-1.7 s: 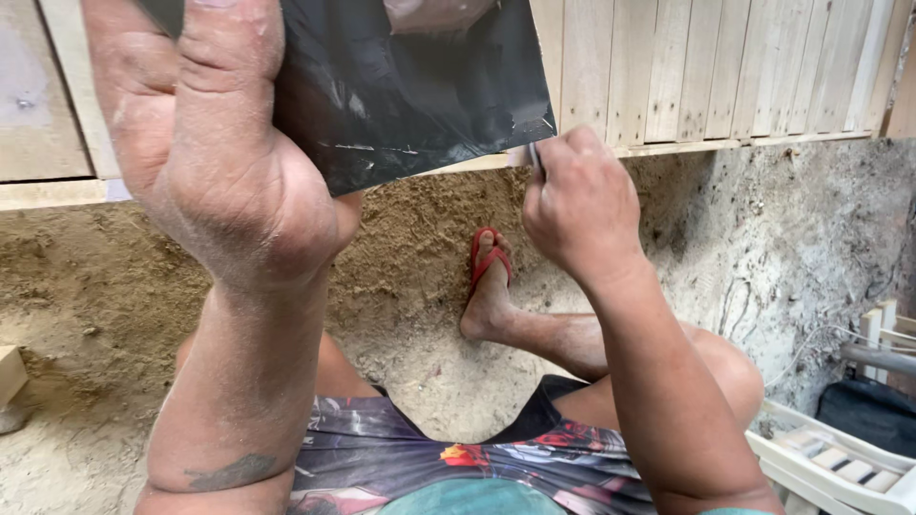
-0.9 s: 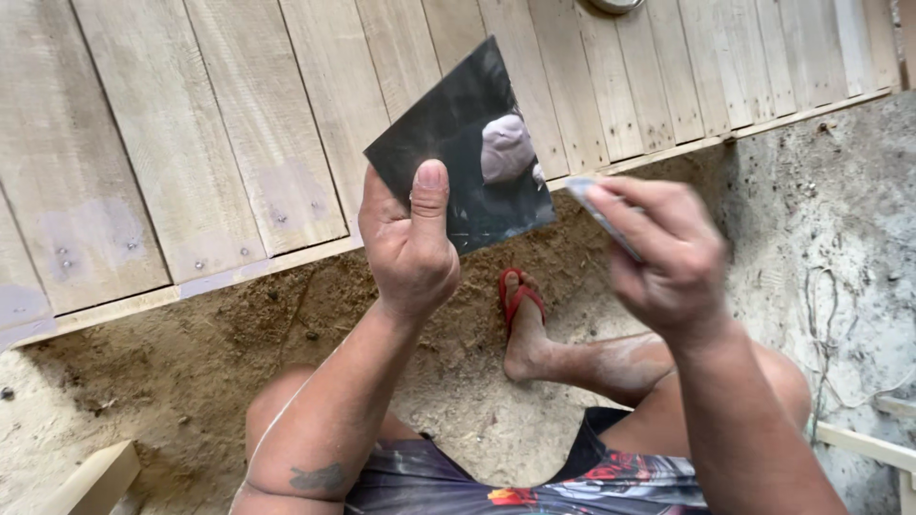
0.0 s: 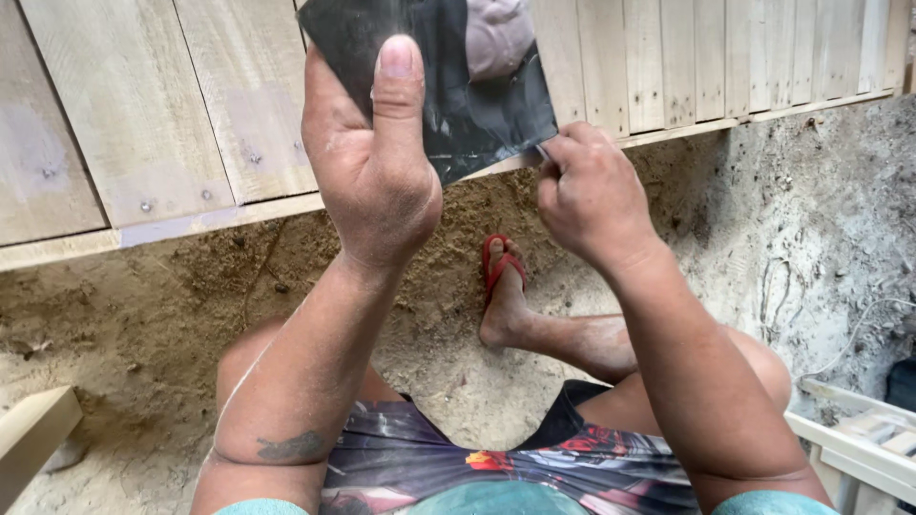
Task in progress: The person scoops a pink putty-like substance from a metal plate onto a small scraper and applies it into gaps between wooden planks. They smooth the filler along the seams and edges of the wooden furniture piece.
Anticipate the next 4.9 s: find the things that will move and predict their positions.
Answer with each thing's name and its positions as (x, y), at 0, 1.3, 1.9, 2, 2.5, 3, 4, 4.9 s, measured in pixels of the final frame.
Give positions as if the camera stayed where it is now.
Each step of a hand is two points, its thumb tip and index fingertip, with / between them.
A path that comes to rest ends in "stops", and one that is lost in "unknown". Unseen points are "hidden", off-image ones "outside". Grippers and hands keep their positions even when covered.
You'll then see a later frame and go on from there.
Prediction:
large dark metal putty plate: (437, 64) (429, 80) (386, 97) (391, 93) (399, 95) (466, 78) (537, 102) (377, 58)
small metal scraper: (545, 154) (550, 144) (551, 178) (590, 179) (532, 153) (673, 156) (621, 186) (513, 200)
left hand: (395, 64)/(401, 32) (352, 33)/(368, 45) (302, 55)/(335, 109) (291, 44)/(322, 101) (310, 48)/(335, 123) (415, 71)/(430, 38) (516, 140)/(526, 113) (338, 66)/(321, 23)
right hand: (553, 170)/(539, 164) (558, 161)/(558, 169) (563, 173)/(545, 175) (587, 171)/(571, 178) (542, 167)/(537, 177) (661, 182)/(683, 131) (640, 201)/(619, 166) (530, 204)/(513, 175)

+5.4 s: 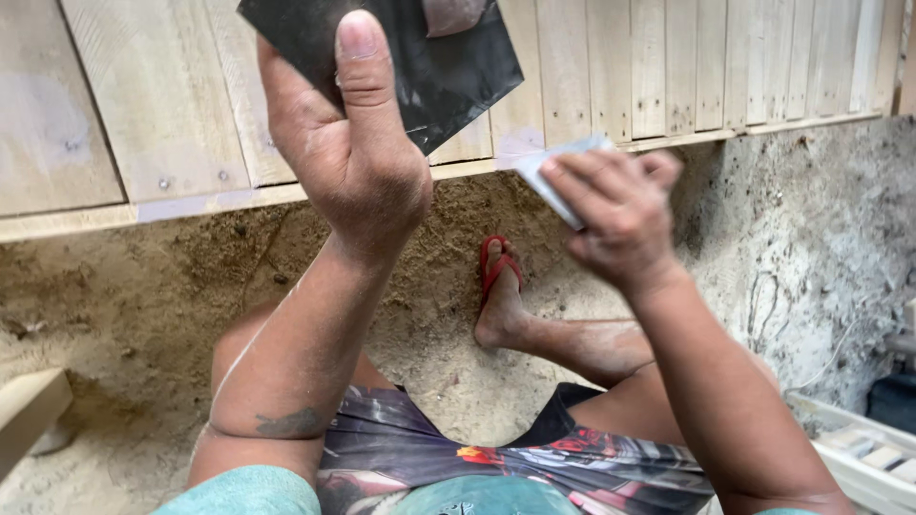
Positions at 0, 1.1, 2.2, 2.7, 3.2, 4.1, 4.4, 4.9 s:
large dark metal putty plate: (401, 43) (622, 113) (559, 46) (562, 48) (564, 43) (513, 31) (515, 41) (527, 87)
small metal scraper: (561, 177) (712, 215) (635, 157) (628, 156) (630, 181) (596, 124) (584, 134) (626, 95)
left hand: (360, 47)/(345, 2) (583, 126)/(591, 87) (526, 37)/outside (538, 46)/outside (540, 40)/(542, 6) (486, 43)/(493, 29) (488, 43)/(493, 27) (483, 78)/(492, 61)
right hand: (555, 193)/(542, 170) (695, 215)/(691, 180) (648, 155)/(632, 146) (639, 160)/(630, 143) (649, 186)/(626, 166) (611, 117)/(590, 119) (592, 133)/(576, 133) (613, 123)/(598, 132)

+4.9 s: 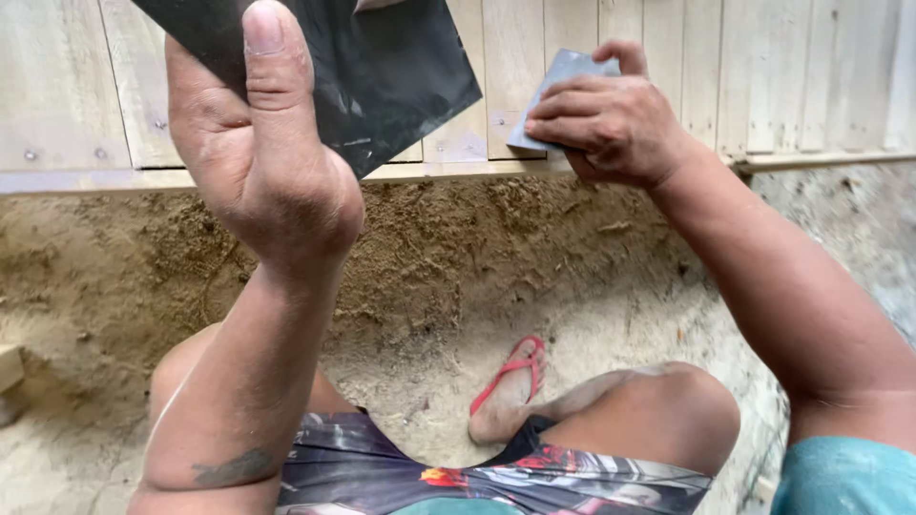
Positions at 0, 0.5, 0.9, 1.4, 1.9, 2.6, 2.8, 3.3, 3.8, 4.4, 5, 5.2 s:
large dark metal putty plate: (336, 50) (569, 334) outside outside outside outside (727, 381) outside (882, 210) (722, 120) (616, 152) (611, 151)
small metal scraper: (564, 97) (562, 137) (564, 160) (822, 262) (627, 135) (744, 178) (835, 319) (866, 274) (871, 263) (754, 217) (710, 172) (689, 173)
left hand: (260, 30)/(282, 15) (561, 397)/(525, 323) outside outside/(905, 415) outside outside (762, 454)/(689, 420) outside (887, 198)/(880, 161) (727, 125)/(714, 97) (630, 146)/(601, 115) (619, 148)/(595, 124)
right hand: (552, 128)/(535, 137) (575, 115)/(566, 138) (584, 127)/(559, 154) (824, 253)/(830, 250) (636, 148)/(612, 135) (753, 197)/(751, 174) (819, 320)/(867, 305) (892, 255)/(870, 240) (853, 258)/(859, 248) (753, 222)/(763, 208) (687, 173)/(727, 159) (666, 176)/(705, 162)

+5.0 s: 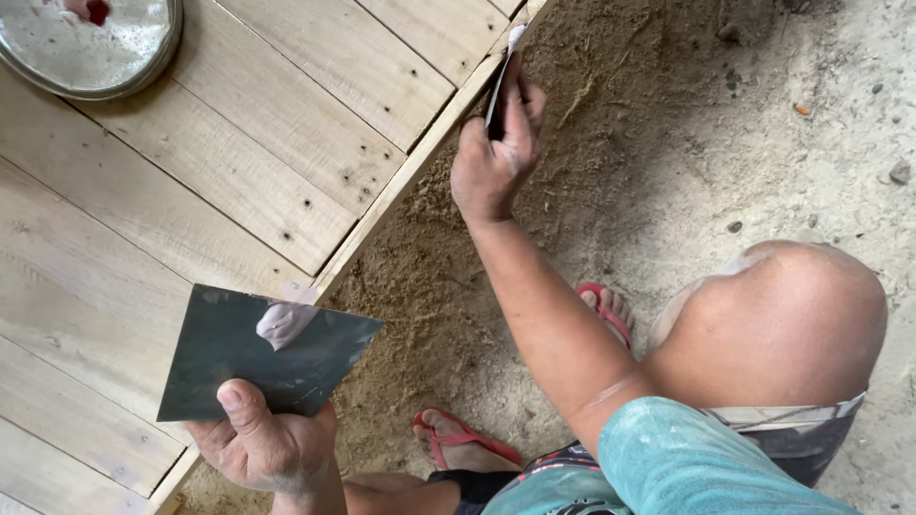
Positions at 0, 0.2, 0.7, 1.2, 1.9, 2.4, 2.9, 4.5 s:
large dark metal putty plate: (262, 355) (267, 347) (251, 356) (245, 344) (267, 331) (270, 325) (274, 317) (286, 336)
small metal scraper: (501, 89) (487, 109) (528, 65) (508, 128) (587, 74) (578, 52) (661, 6) (507, 82)
left hand: (229, 386)/(206, 356) (237, 380)/(221, 353) (219, 388)/(211, 359) (215, 376)/(202, 342) (238, 359)/(236, 328) (238, 356)/(237, 326) (244, 357)/(242, 326) (249, 364)/(249, 326)
right hand: (483, 111)/(495, 62) (473, 132)/(482, 88) (513, 94)/(523, 52) (511, 118)/(514, 126) (571, 41)/(605, 15) (541, 32)/(588, 4) outside (486, 116)/(502, 65)

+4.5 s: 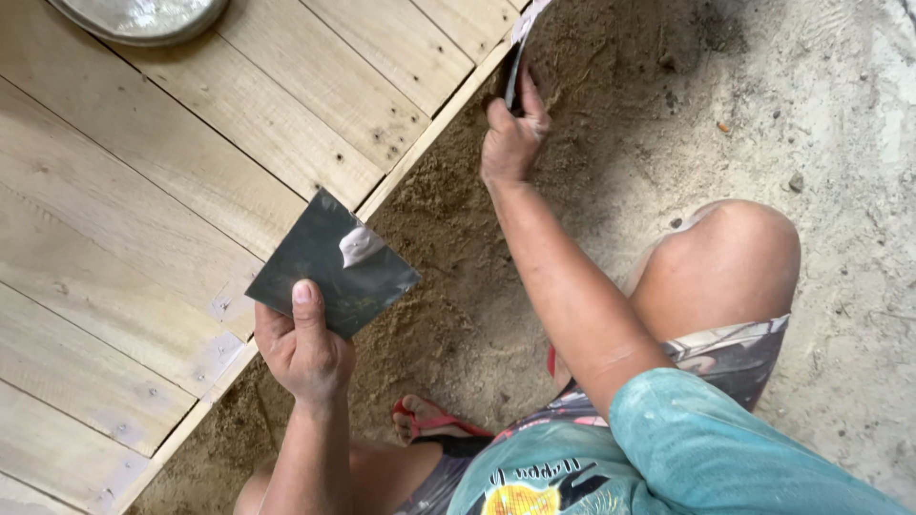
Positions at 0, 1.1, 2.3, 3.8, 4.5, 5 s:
large dark metal putty plate: (332, 267) (335, 262) (394, 266) (412, 313) (324, 284) (439, 223)
small metal scraper: (514, 69) (603, 49) (611, 70) hidden (494, 79) (583, 237)
left hand: (300, 290)/(297, 258) (306, 282)/(301, 251) (358, 276)/(366, 247) (365, 314)/(378, 273) (271, 298)/(286, 255) (411, 267)/(392, 231)
right hand: (493, 98)/(511, 53) (618, 25)/outside (598, 61)/outside (439, 258)/(394, 212) (513, 91)/(510, 88) (600, 237)/(568, 219)

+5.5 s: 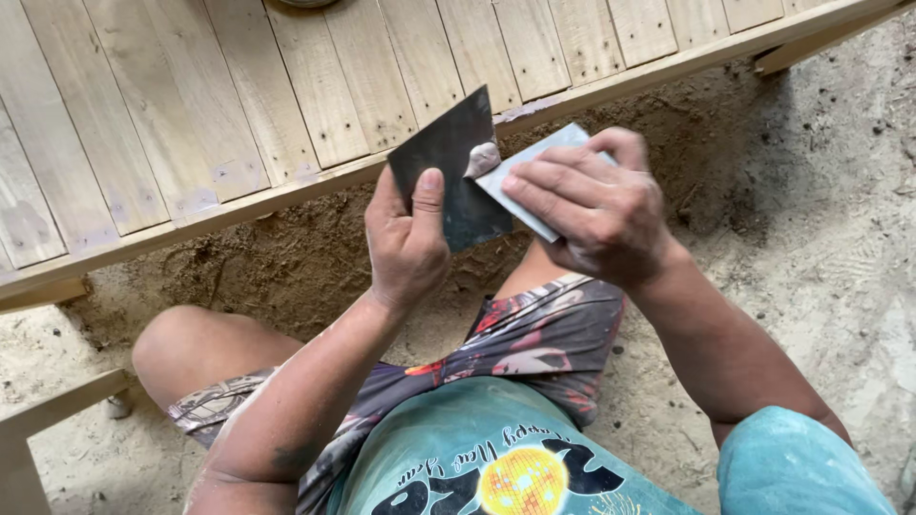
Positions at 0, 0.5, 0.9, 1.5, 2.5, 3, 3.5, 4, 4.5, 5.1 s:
large dark metal putty plate: (452, 169) (262, 97) (267, 124) (262, 132) (267, 101) (256, 73) (270, 68) (335, 36) (302, 30) (281, 19)
small metal scraper: (544, 179) (498, 116) (515, 124) (514, 99) (517, 98) (510, 103) (502, 110) (492, 119) (574, 100) (500, 145)
left hand: (428, 174)/(435, 145) (246, 111)/(233, 89) (235, 140)/(253, 181) (245, 129)/(222, 116) (262, 100)/(244, 70) (244, 70)/(232, 41) (245, 63)/(239, 44) (314, 40)/(306, 20) (265, 34)/(250, 12) (237, 42)/(247, 9)
right hand: (515, 209)/(505, 187) (512, 124)/(498, 112) (511, 145)/(495, 134) (505, 129)/(491, 123) (529, 108)/(533, 102) (487, 132)/(484, 110) (473, 139)/(472, 121) (504, 112)/(480, 80) (588, 116)/(587, 86) (478, 158)/(491, 140)

